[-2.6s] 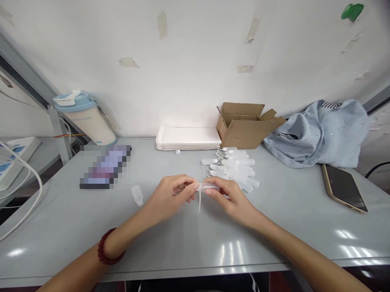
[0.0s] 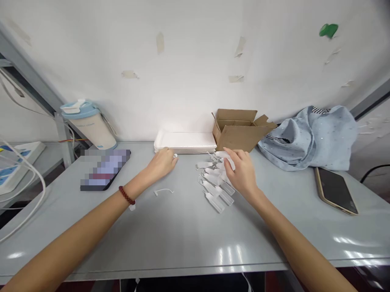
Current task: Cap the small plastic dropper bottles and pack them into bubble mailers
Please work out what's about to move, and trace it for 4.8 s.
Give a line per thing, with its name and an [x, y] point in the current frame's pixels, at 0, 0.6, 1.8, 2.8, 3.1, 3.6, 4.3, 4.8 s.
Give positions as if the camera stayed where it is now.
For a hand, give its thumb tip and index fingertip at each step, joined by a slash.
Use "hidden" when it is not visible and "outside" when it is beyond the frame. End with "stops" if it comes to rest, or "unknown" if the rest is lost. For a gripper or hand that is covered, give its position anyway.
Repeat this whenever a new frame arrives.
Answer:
translucent dropper bottle: [132, 206] [132, 206] [184, 183] [192, 195] [192, 199] [194, 199] [195, 194] [194, 193]
white needle-tip cap: [175, 156] hidden [165, 184] [176, 196] [177, 198] [179, 199] [181, 202] [178, 190]
thin white cap tether: [163, 191] [163, 191] hidden [203, 199] hidden hidden hidden hidden
left hand: [177, 158]/[175, 160] [176, 160]/[179, 157] [184, 184]/[175, 193] [194, 199]/[186, 210] [195, 203]/[186, 209] [196, 203]/[194, 204] [199, 203]/[195, 208] [185, 190]/[186, 187]
right hand: [227, 158]/[222, 150] [216, 171]/[211, 164] [200, 179]/[193, 175] [202, 193]/[188, 185] [201, 191]/[192, 189] [200, 192]/[197, 189] [196, 196]/[192, 192] [194, 198]/[190, 193]

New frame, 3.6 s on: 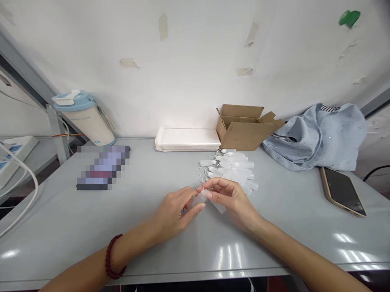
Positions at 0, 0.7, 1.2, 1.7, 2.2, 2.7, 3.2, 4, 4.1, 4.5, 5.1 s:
translucent dropper bottle: [199, 200] [200, 194] [198, 194] [199, 196] [201, 194] [198, 200] [203, 202] [207, 196] [207, 195] [207, 198] [207, 199]
white needle-tip cap: [184, 202] [187, 204] [183, 190] [189, 192] [186, 189] [190, 200] [192, 200] [195, 194] [196, 194] [196, 195] [197, 199]
left hand: [201, 204]/[198, 205] [204, 204]/[200, 208] [189, 190]/[189, 186] [197, 198]/[197, 192] [192, 191]/[189, 196] [199, 210]/[192, 210] [201, 205]/[192, 212] [197, 197]/[198, 203] [196, 198]/[197, 200] [197, 191]/[192, 210] [198, 194]/[191, 214]
right hand: [207, 193]/[203, 189] [201, 197]/[197, 193] [199, 198]/[194, 193] [200, 199]/[193, 195] [204, 194]/[201, 193] [201, 202]/[199, 197] [204, 205]/[196, 203] [202, 195]/[202, 195] [202, 195]/[203, 193] [201, 199]/[201, 197] [202, 196]/[202, 192]

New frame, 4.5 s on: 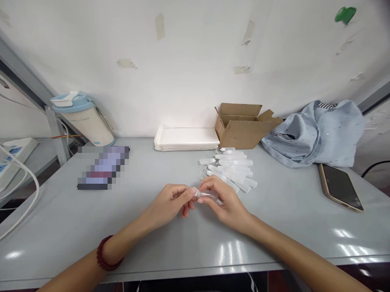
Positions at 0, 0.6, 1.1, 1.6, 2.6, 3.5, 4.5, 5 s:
translucent dropper bottle: [207, 195] [206, 197] [207, 194] [205, 191] [201, 197] [209, 186] [211, 182] [209, 186]
white needle-tip cap: [196, 193] [196, 197] [197, 195] [194, 191] [193, 196] [201, 182] [203, 180] [200, 185]
left hand: [197, 190]/[192, 208] [198, 192]/[191, 212] [198, 191]/[198, 211] [195, 185]/[193, 205] [197, 191]/[185, 211] [194, 186]/[191, 200] [185, 178]/[188, 180] [189, 185]/[191, 189]
right hand: [201, 197]/[201, 195] [201, 195]/[202, 191] [204, 189]/[203, 184] [203, 196]/[199, 187] [201, 201]/[196, 196] [207, 181]/[211, 196] [210, 182]/[205, 185] [207, 186]/[202, 191]

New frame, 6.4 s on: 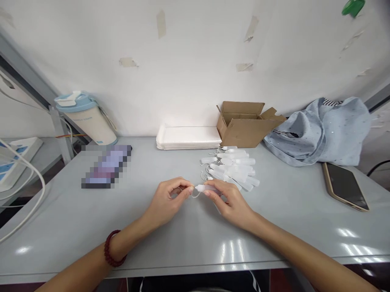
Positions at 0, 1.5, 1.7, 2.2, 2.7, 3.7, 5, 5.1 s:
translucent dropper bottle: [208, 188] [185, 162] [177, 163] stops
white needle-tip cap: [200, 188] [176, 163] [170, 164] stops
thin white cap tether: [196, 196] [173, 170] [166, 170] stops
translucent dropper bottle: [220, 205] [220, 205] [220, 205] [214, 196] [213, 188] [208, 196] stops
left hand: [193, 188]/[194, 194] [172, 164]/[171, 171] [167, 164]/[163, 172] [176, 170]/[176, 170] [185, 174]/[192, 182] [194, 190]/[195, 198] stops
right hand: [207, 190]/[202, 191] [211, 184]/[212, 177] [210, 187]/[215, 189] [212, 199]/[218, 201] [213, 188]/[211, 197] [206, 195]/[204, 203] stops

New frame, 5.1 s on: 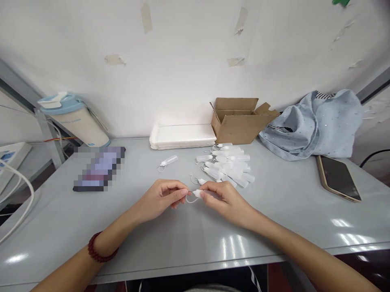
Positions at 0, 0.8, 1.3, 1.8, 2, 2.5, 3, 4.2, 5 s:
translucent dropper bottle: [200, 194] [198, 201] [197, 196] [174, 164] stops
translucent dropper bottle: [205, 182] [205, 182] [205, 182] [207, 185] [205, 186] [202, 189] [202, 186] [201, 190] [201, 192]
left hand: [188, 190]/[188, 201] [191, 198]/[189, 211] [190, 195]/[188, 204] [166, 168]/[162, 178] [166, 169]/[158, 181] [182, 184]/[186, 182] [185, 189]/[186, 194] [188, 192]/[188, 196] [189, 194]/[191, 200]
right hand: [201, 193]/[197, 201] [196, 200]/[196, 208] [198, 195]/[196, 201] [207, 189]/[205, 182] [208, 190]/[206, 187] [203, 189]/[198, 189] [205, 182]/[200, 189] [204, 183]/[203, 195] [205, 185]/[203, 196]

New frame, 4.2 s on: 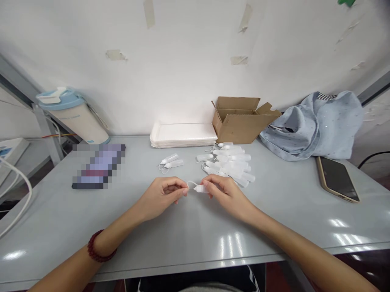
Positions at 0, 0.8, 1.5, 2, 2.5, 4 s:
translucent dropper bottle: [202, 189] [202, 191] [202, 194] [202, 192] [197, 189] [184, 171]
translucent dropper bottle: [213, 171] [213, 171] [213, 171] [213, 171] [213, 171] [201, 179]
right hand: [205, 182]/[204, 194] [206, 184]/[204, 195] [204, 187]/[200, 196] [204, 183]/[203, 195] [201, 186]/[197, 187] [207, 173]/[202, 181]

